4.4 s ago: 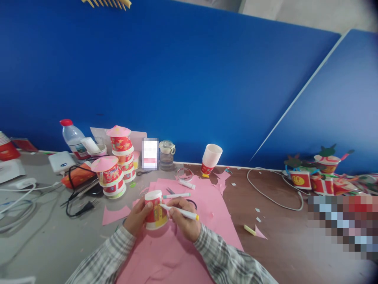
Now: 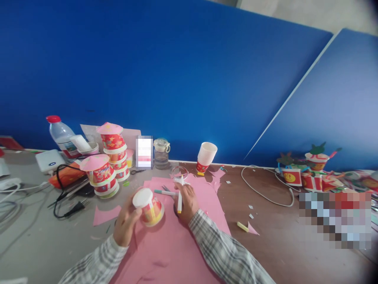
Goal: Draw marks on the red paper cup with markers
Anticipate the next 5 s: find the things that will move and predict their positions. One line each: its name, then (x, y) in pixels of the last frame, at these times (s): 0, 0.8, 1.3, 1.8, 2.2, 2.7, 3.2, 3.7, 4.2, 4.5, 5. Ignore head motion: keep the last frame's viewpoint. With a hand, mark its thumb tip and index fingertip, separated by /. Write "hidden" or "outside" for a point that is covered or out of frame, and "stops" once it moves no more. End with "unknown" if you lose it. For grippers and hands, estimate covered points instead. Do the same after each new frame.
red paper cup: (149, 207) (154, 211) (150, 207) (150, 206) (150, 206) (150, 206) (150, 206) (150, 206) (150, 207) (151, 209) (155, 213)
white marker with yellow end: (180, 197) (182, 196) (237, 228) (196, 231) (159, 238) (172, 215) (166, 220) (178, 206) (184, 186) (186, 181) (186, 181)
yellow marker cap: (243, 226) (243, 226) (218, 221) (191, 215) (155, 226) (149, 218) (151, 219) (164, 201) (175, 189) (180, 184) (187, 176)
left hand: (140, 207)/(140, 191) (149, 214)/(147, 194) (144, 209)/(142, 189) (154, 231)/(148, 212) (154, 229)/(158, 220) (147, 220)/(153, 212) (148, 223)/(154, 213) (131, 219)/(135, 197) (158, 215)/(151, 193) (158, 217)/(151, 195) (161, 221)/(155, 199)
right hand: (176, 197)/(173, 184) (177, 195)/(176, 182) (242, 235)/(225, 215) (195, 215)/(194, 206) (169, 220)/(169, 210) (180, 211)/(171, 211) (174, 214)/(165, 213) (183, 200)/(174, 195) unknown

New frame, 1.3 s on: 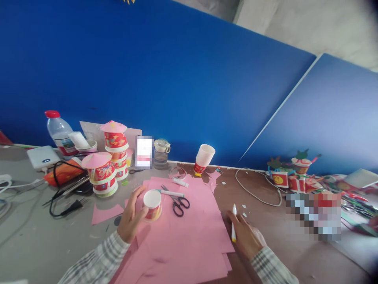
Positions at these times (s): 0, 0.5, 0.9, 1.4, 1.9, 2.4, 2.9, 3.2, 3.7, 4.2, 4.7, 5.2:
red paper cup: (152, 204) (152, 204) (152, 204) (152, 204) (152, 204) (152, 204) (152, 205) (154, 207) (157, 211) stops
white marker with yellow end: (234, 224) (208, 223) (176, 227) (188, 202) (183, 207) (188, 197) (191, 183) (191, 179) stops
yellow marker cap: (217, 217) (194, 211) (162, 220) (155, 214) (156, 216) (168, 198) (177, 188) (181, 183) (187, 176) stops
white marker with green end: (174, 193) (174, 193) (174, 193) (174, 193) (174, 193) (174, 193) (174, 193) (174, 193) (170, 188) (172, 188) (176, 182) (172, 194)
green marker cap: (162, 192) (162, 192) (162, 192) (162, 192) (162, 192) (162, 192) (162, 192) (162, 192) (161, 187) (158, 186) (162, 177) (149, 196)
left hand: (147, 206)/(144, 188) (158, 227)/(153, 208) (158, 225)/(162, 216) (151, 217)/(156, 209) (152, 219)/(157, 211) (136, 215)/(139, 195) (160, 212)/(152, 192) (160, 214)/(153, 193) (162, 219)/(157, 197) (163, 218)/(157, 195) (152, 216)/(146, 189) (144, 201)/(143, 194)
right hand: (237, 232)/(222, 213) (196, 212)/(196, 204) (173, 216)/(172, 207) (183, 208)/(173, 208) (178, 211)/(168, 210) (185, 198)/(176, 194) unknown

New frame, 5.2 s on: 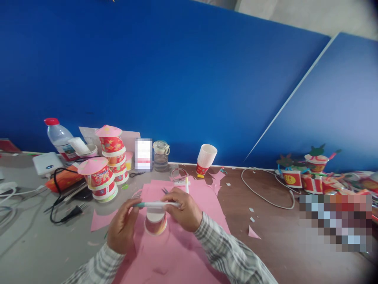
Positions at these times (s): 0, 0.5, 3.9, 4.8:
red paper cup: (156, 219) (156, 219) (158, 206) (158, 214)
white marker with green end: (161, 204) (179, 178) (170, 192) (181, 194)
green marker cap: (140, 204) (135, 196) (142, 214) hidden
left hand: (139, 208)/(140, 199) (130, 201)/(132, 198) unknown
right hand: (165, 205)/(159, 201) (184, 186)/(177, 177) (161, 226)/(167, 184) (184, 190)/(178, 192)

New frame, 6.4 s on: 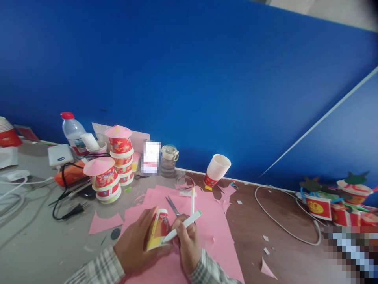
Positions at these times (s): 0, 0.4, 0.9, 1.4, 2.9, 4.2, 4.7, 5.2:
white marker with green end: (182, 226) (183, 226) (184, 227) (183, 226) (185, 226) (184, 227) (185, 227) (193, 226)
right hand: (177, 220)/(175, 232) (179, 218)/(177, 229) (180, 219)/(176, 232) (180, 219)/(176, 231) (181, 219)/(178, 230) (179, 221)/(178, 230) (180, 222)/(179, 230) (186, 218)/(180, 211)

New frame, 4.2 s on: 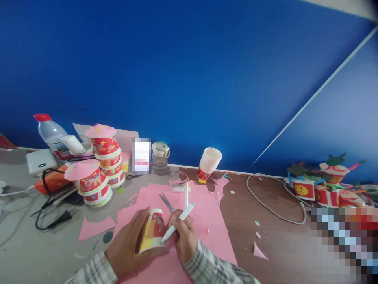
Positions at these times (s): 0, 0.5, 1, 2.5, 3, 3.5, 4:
white marker with green end: (178, 222) (179, 222) (186, 220) (179, 244) (177, 227) stops
left hand: (158, 249)/(150, 209) (159, 250)/(151, 209) (156, 244)/(148, 205) (153, 238)/(151, 209) (155, 241)/(151, 210) stops
right hand: (172, 217)/(171, 227) (174, 218)/(173, 226) (178, 214)/(173, 208) (165, 238)/(162, 223) (172, 223)/(165, 227) (173, 222)/(165, 227) (171, 224)/(163, 230)

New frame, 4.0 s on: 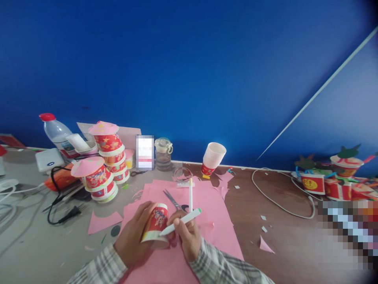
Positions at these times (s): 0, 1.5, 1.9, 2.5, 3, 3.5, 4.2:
white marker with green end: (181, 222) (183, 214) (183, 215) (183, 216) (185, 216) (180, 220) (187, 217)
right hand: (176, 218)/(169, 225) (179, 210)/(172, 216) (179, 211)/(172, 217) (179, 211)/(172, 218) (180, 212)/(173, 217) (173, 217)/(168, 219) (182, 211)/(176, 219)

